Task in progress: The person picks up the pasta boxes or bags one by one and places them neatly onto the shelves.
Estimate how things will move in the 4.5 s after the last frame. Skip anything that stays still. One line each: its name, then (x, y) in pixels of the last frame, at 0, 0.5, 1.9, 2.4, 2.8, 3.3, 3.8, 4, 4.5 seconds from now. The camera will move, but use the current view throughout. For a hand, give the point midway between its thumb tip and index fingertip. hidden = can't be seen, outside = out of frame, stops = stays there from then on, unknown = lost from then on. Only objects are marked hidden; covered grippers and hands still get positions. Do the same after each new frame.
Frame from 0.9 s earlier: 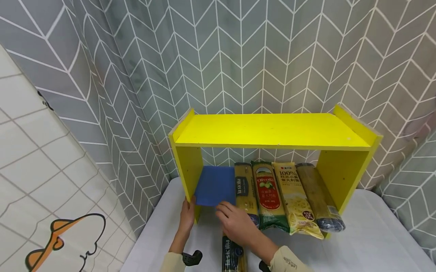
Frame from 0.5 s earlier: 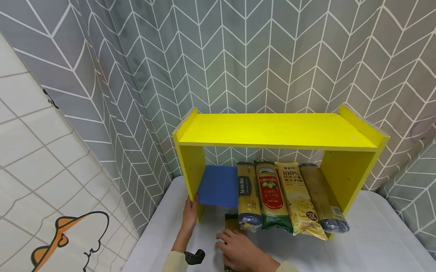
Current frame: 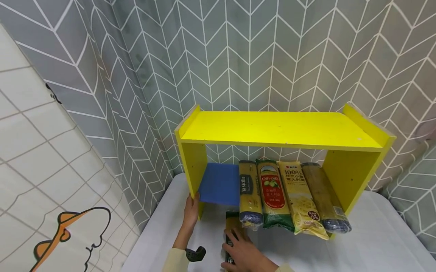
dark-labelled La Sicilia spaghetti bag: (235, 248) (238, 245) (247, 243) (247, 240) (247, 239) (243, 237) (235, 236) stops
right hand: (220, 262) (228, 261) (245, 252) (244, 250) (245, 251) (239, 260) (234, 252) stops

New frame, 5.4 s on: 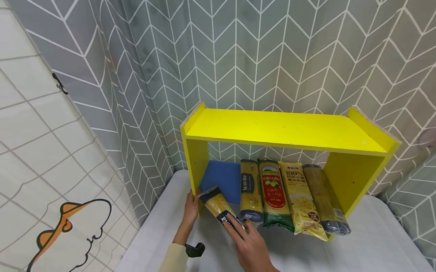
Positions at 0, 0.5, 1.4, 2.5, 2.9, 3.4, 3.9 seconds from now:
dark-labelled La Sicilia spaghetti bag: (228, 220) (224, 214) (229, 205) (228, 199) (228, 195) (229, 188) (230, 187)
right hand: (228, 232) (223, 226) (221, 204) (211, 230) (211, 227) (217, 212) (217, 211)

